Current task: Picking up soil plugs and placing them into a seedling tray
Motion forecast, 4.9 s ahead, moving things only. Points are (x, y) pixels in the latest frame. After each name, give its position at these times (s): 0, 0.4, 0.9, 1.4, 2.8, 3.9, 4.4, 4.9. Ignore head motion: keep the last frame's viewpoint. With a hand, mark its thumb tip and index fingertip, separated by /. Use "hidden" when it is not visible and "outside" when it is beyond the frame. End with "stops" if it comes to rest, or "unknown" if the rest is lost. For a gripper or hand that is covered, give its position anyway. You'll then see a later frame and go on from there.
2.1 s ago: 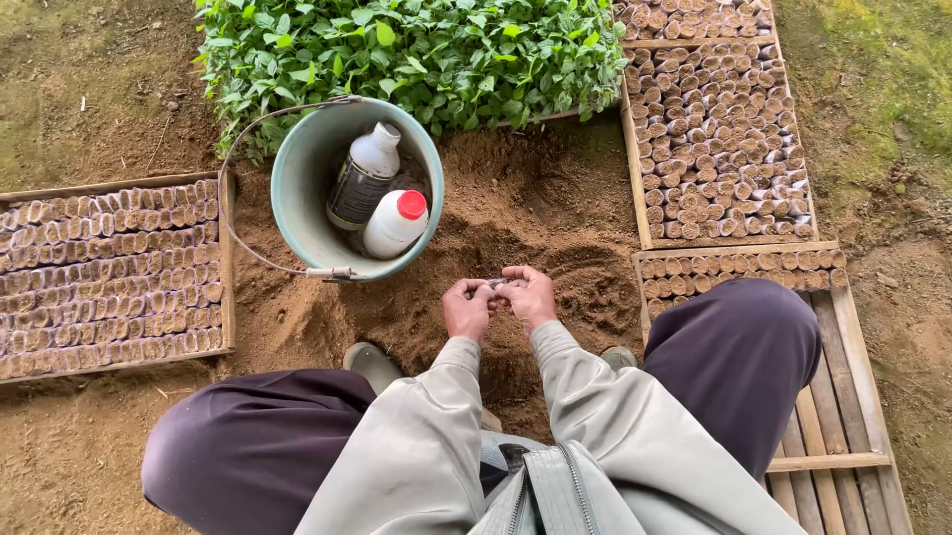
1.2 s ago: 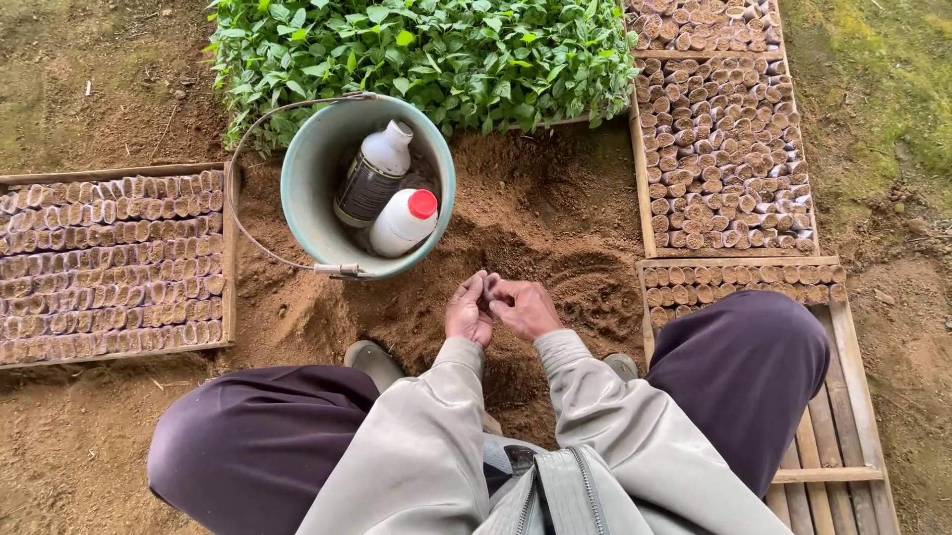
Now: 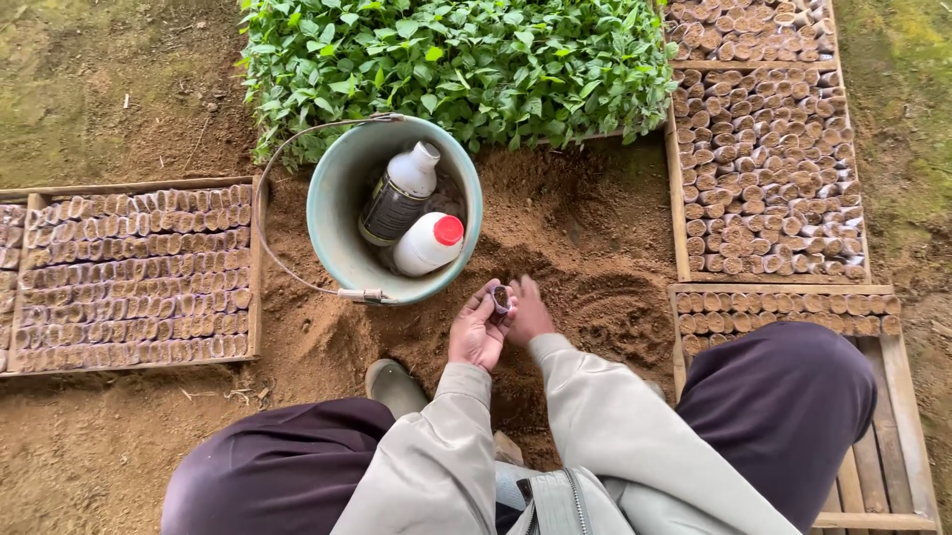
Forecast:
small plastic soil plug sleeve: (500, 299) (488, 299) (480, 303) (486, 306) (495, 306) (500, 307) (499, 307) (492, 302)
left hand: (488, 294)/(493, 282) (475, 295)/(482, 281) (466, 298)/(472, 289) (473, 299)/(477, 292) (481, 302)/(485, 292) (488, 300)/(492, 291) (493, 300)/(495, 294) (479, 299)/(486, 293)
right hand: (515, 322)/(517, 284) (499, 351)/(497, 346) (524, 297)/(522, 299) (518, 300)/(510, 298) (517, 304)/(510, 300) (523, 304)/(513, 296) (513, 315)/(504, 306) (516, 294)/(513, 286)

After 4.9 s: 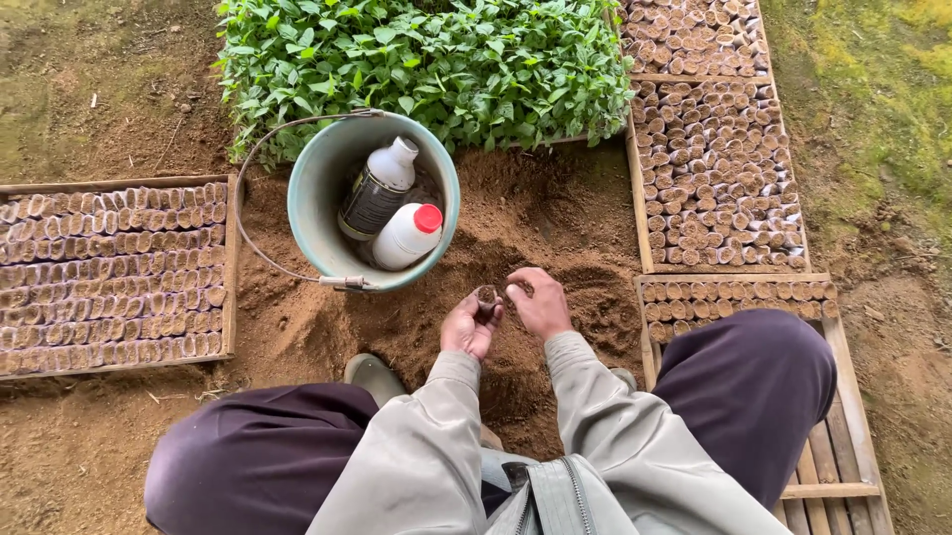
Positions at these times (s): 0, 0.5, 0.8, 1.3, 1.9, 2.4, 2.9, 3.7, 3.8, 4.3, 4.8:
left hand: (473, 297)/(480, 291) (465, 284)/(476, 278) (465, 285)/(477, 275) (459, 289)/(468, 277) (470, 292)/(477, 281) (473, 293)/(479, 281) (476, 293)/(481, 281) (476, 289)/(484, 281) (475, 290)/(483, 282) (471, 288)/(479, 277) (469, 284)/(480, 271)
right hand: (510, 290)/(507, 282) (491, 312)/(495, 276) (476, 337)/(472, 318) (519, 296)/(519, 294) (511, 294)/(501, 285) (514, 298)/(501, 289) (514, 297)/(502, 290) (499, 309)/(487, 292) (501, 309)/(488, 295) (514, 289)/(499, 273) (495, 350)/(499, 332)

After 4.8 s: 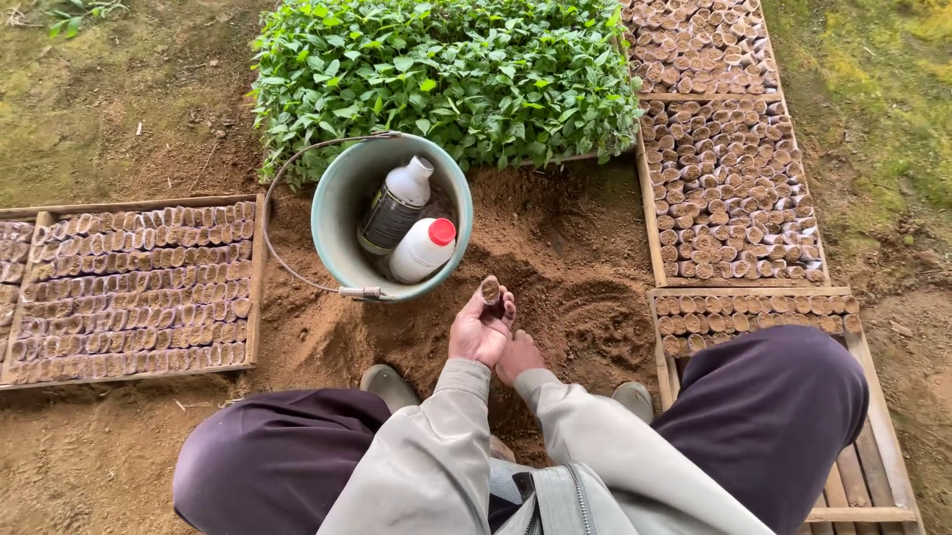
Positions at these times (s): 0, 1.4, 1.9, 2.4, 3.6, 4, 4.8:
right hand: (505, 358)/(510, 340) (523, 295)/(506, 285) (512, 285)/(512, 274) (514, 282)/(508, 274) (518, 278)/(511, 280) (499, 344)/(499, 329) (521, 284)/(521, 277)

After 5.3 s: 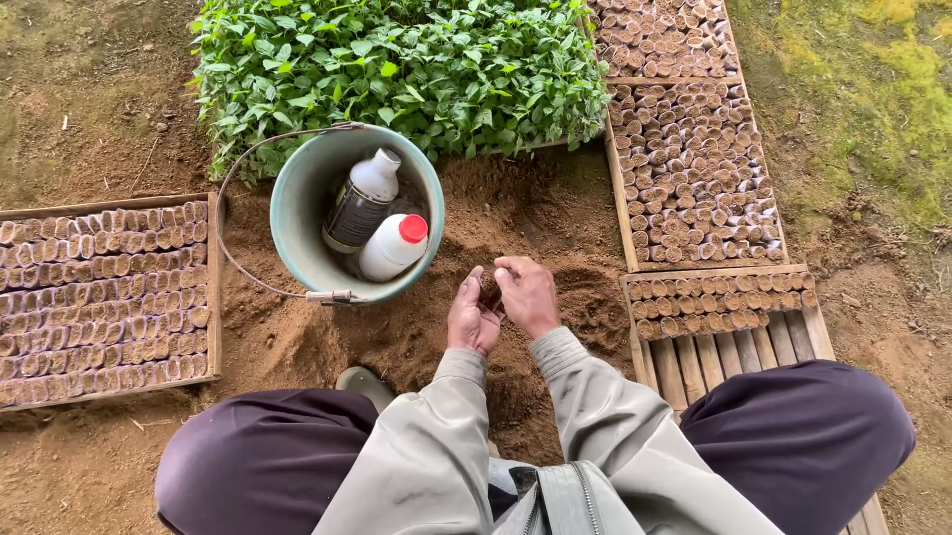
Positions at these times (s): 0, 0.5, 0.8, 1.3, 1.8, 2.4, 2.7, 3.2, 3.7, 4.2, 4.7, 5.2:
small plastic soil plug sleeve: (488, 288) (493, 287) (496, 281) (502, 284) (515, 279) (525, 285) (559, 282) (672, 300) (777, 312) (758, 314) stops
left hand: (469, 276)/(476, 267) (482, 275)/(487, 264) (479, 274)/(485, 262) (486, 276)/(493, 263) (494, 274)/(504, 261) (496, 256)/(534, 271) (544, 249)/(568, 274) (619, 309)/(590, 308) (602, 373)/(567, 331) (606, 381)/(564, 336) stops
right hand: (503, 271)/(496, 263) (495, 272)/(496, 265) (503, 272)/(503, 265) (513, 270)/(511, 264) (528, 272)/(527, 267) (551, 272)/(551, 268) (584, 273)/(584, 271) (681, 303)/(677, 299) (784, 314)/(784, 314) (762, 311)/(760, 311) stops

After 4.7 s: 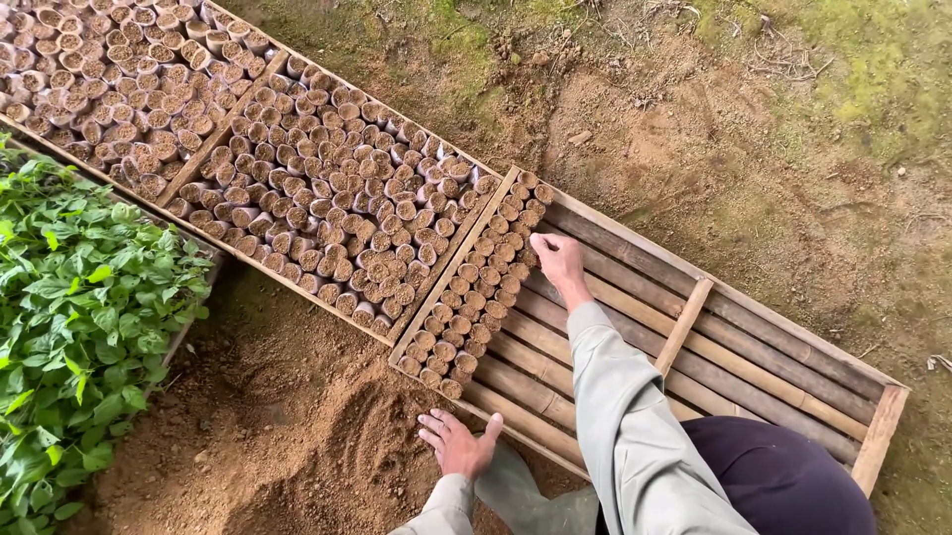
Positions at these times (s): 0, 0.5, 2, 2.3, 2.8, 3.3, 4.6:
left hand: (498, 416)/(435, 412) (499, 418)/(435, 411) (493, 413)/(432, 403) (440, 411)/(410, 403) (320, 494)/(334, 498) outside outside
right hand: (533, 238)/(534, 238) (531, 238)/(535, 235) (546, 235)/(545, 238) (475, 307)/(482, 297) (343, 454)/(370, 453) outside outside

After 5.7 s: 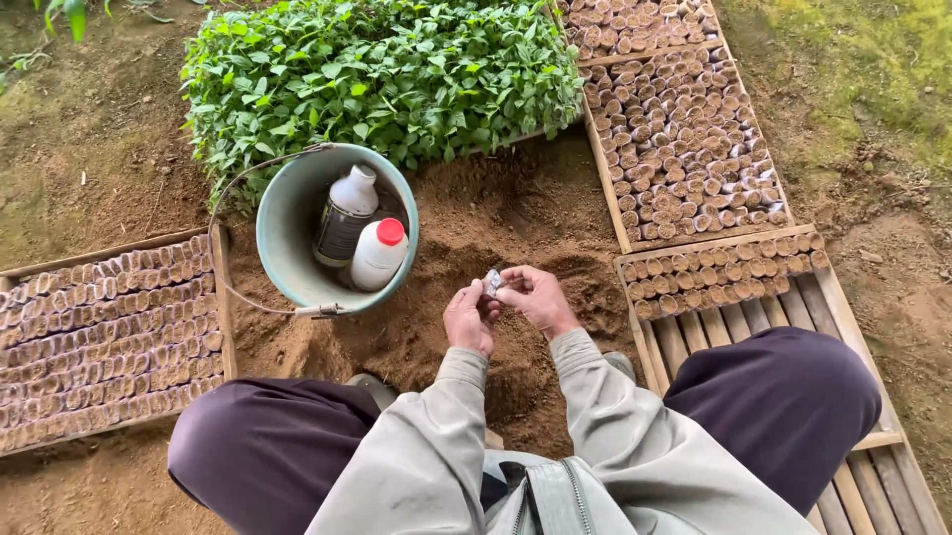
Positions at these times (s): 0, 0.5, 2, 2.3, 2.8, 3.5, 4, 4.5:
small empty clear plastic sleeve: (492, 284) (491, 303) (509, 299) (506, 304) (498, 305) (496, 305) (500, 298) (489, 296)
left hand: (474, 279)/(479, 291) (481, 291)/(484, 296) (499, 304)/(494, 296) (497, 296)/(497, 299) (482, 289)/(486, 299) (478, 296)/(484, 303) (472, 313)/(479, 300) (493, 310)/(474, 285)
right hand: (497, 292)/(501, 274) (499, 293)/(499, 293) (514, 287)/(514, 288) (511, 288)/(511, 287) (504, 302)/(508, 294) (505, 298)/(505, 297) (513, 292)/(511, 294) (505, 296)/(501, 294)

